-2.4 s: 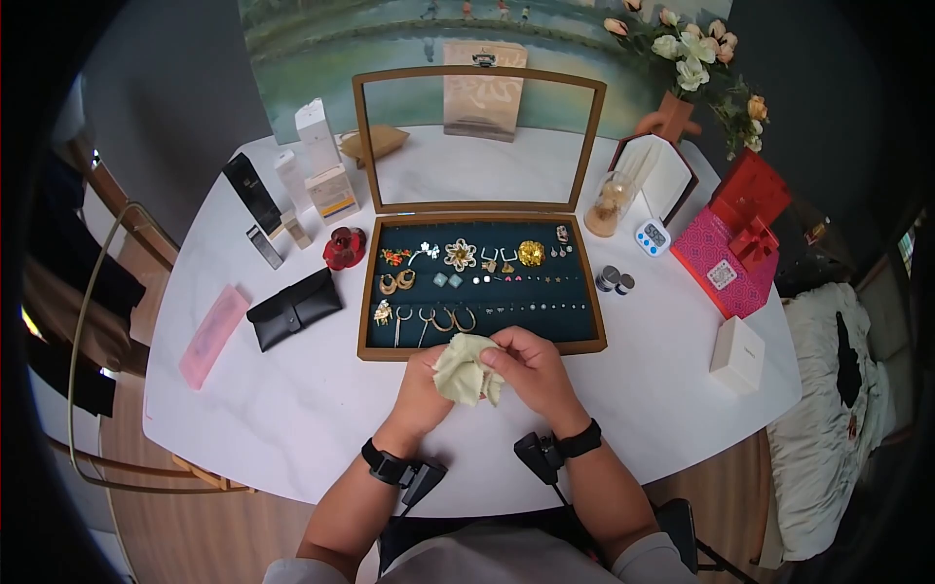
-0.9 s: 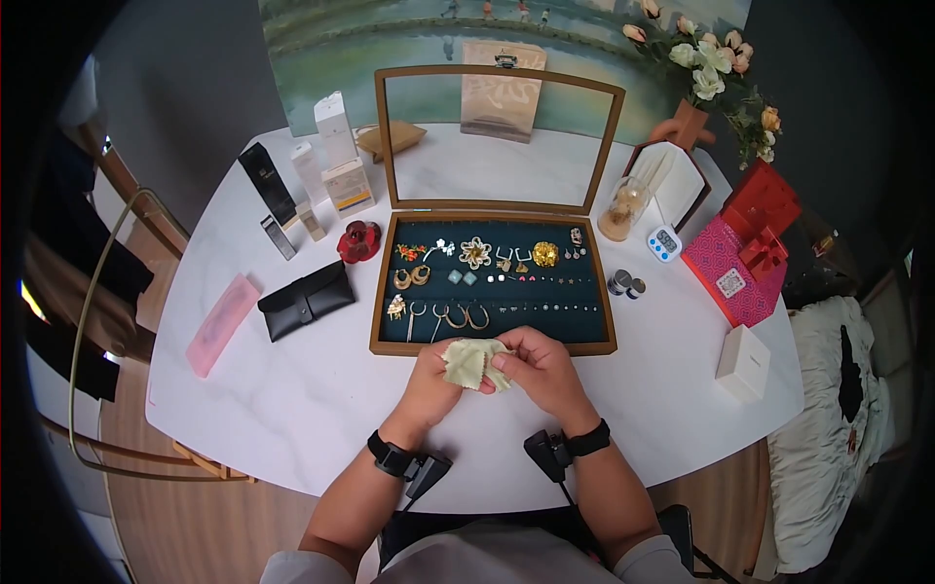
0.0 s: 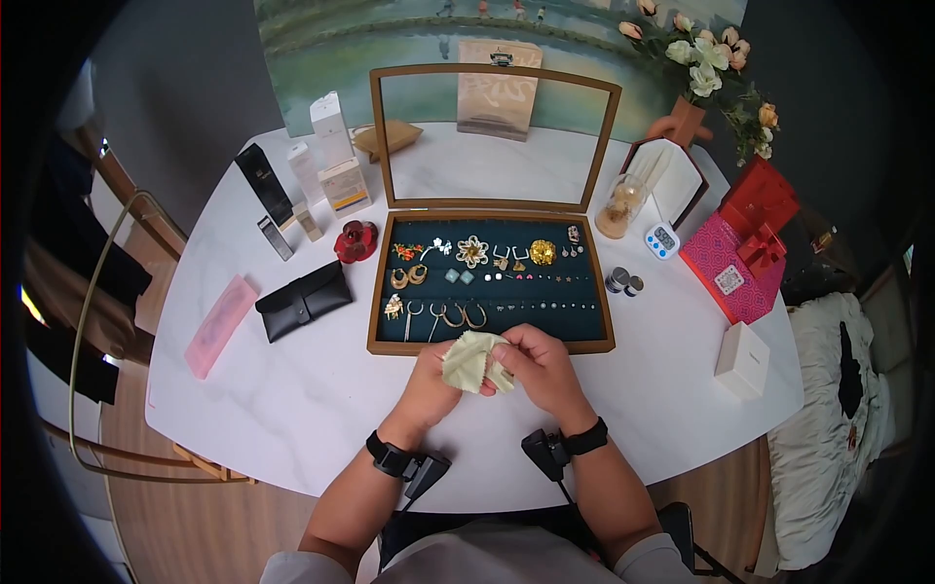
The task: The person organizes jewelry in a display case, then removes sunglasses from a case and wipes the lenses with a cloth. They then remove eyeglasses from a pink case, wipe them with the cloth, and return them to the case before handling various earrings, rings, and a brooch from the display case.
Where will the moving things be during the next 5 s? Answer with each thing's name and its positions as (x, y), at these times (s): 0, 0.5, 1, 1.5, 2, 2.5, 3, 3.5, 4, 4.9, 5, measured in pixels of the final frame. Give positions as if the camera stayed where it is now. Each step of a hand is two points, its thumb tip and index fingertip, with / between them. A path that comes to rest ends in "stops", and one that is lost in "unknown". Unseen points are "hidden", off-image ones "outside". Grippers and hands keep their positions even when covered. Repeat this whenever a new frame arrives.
right hand: (497, 352)/(494, 348) (496, 351)/(491, 347) (501, 343)/(494, 347) (515, 330)/(499, 342) (521, 332)/(499, 337) (509, 344)/(490, 348) (500, 351)/(486, 348) (514, 337)/(496, 346) (523, 333)/(498, 341) (493, 357)/(492, 348) (494, 354)/(494, 347)

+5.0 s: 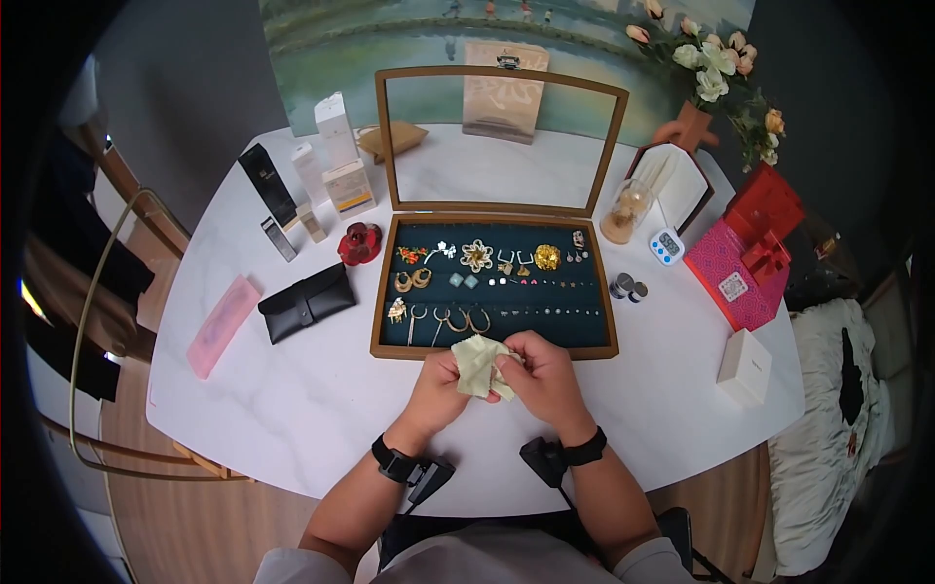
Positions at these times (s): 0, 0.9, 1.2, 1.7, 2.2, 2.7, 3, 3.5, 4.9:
pale green cleaning cloth: (479, 364) (485, 346) (597, 298) (614, 303) (640, 313) (648, 334) (634, 331) (639, 323) (634, 319)
blue gemstone jewelry piece: hidden (518, 355) (553, 348) (596, 339) hidden hidden hidden hidden hidden
left hand: (493, 376)/(501, 362) (489, 363)/(484, 321) (489, 365)/(494, 339) (489, 364)/(496, 346) stops
right hand: (498, 360)/(498, 352) (527, 337)/(511, 345) (627, 304)/(613, 298) (612, 315)/(612, 318) (651, 311)/(647, 310) (659, 318)/(664, 321) (637, 323)/(647, 323) (647, 332)/(656, 317) (611, 344)/(602, 339)

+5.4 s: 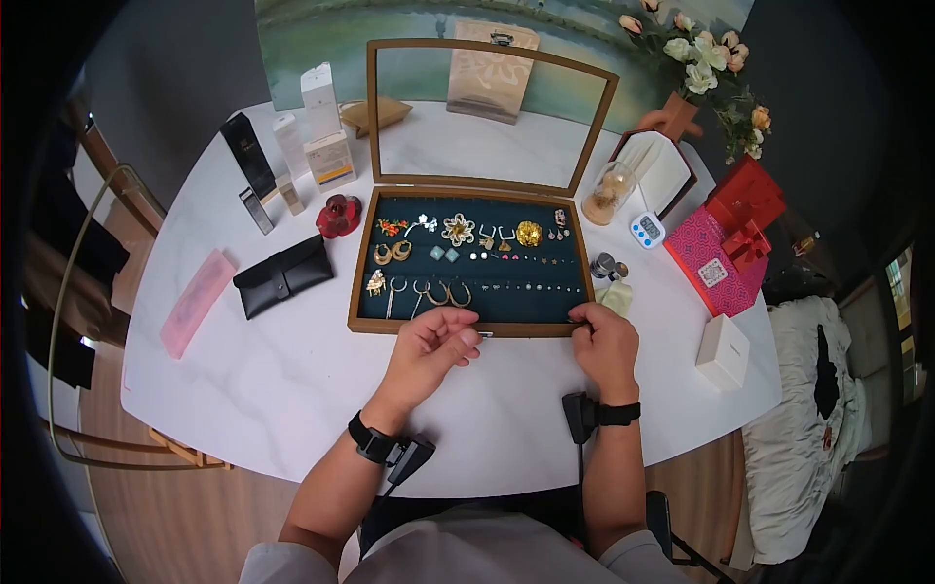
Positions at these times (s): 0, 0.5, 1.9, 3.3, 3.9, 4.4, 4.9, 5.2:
right hand: (588, 325)/(578, 315) (585, 327)/(574, 309) (594, 304)/(597, 297) (649, 124)/(635, 126) (598, 303)/(606, 271) (589, 314)/(601, 282) (597, 313)/(601, 291) (602, 312)/(602, 292)

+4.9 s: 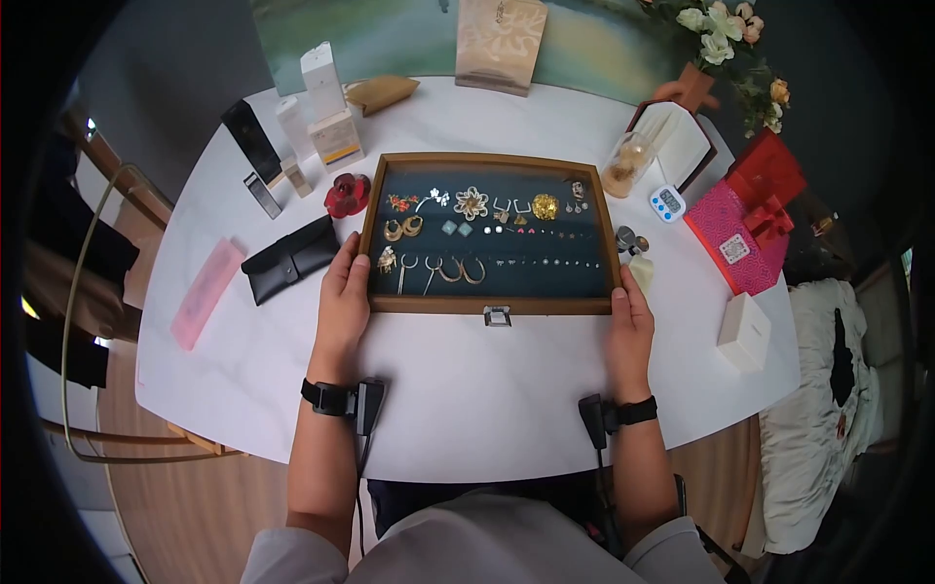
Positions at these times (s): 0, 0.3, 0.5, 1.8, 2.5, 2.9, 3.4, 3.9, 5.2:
left hand: (363, 255)/(353, 233) (363, 256)/(363, 235) (358, 257)/(358, 239) (477, 331)/(401, 250) (371, 283)/(352, 260) (344, 278)/(349, 270) (352, 284)/(355, 275) (367, 289)/(353, 271) (395, 311)/(363, 270)
right hand: (618, 289)/(622, 267) (623, 289)/(623, 267) (623, 289)/(623, 266) (626, 292)/(625, 270) (644, 303)/(643, 288) (562, 322)/(555, 315) (628, 295)/(622, 288) (621, 297)/(628, 281) (609, 309)/(620, 283)

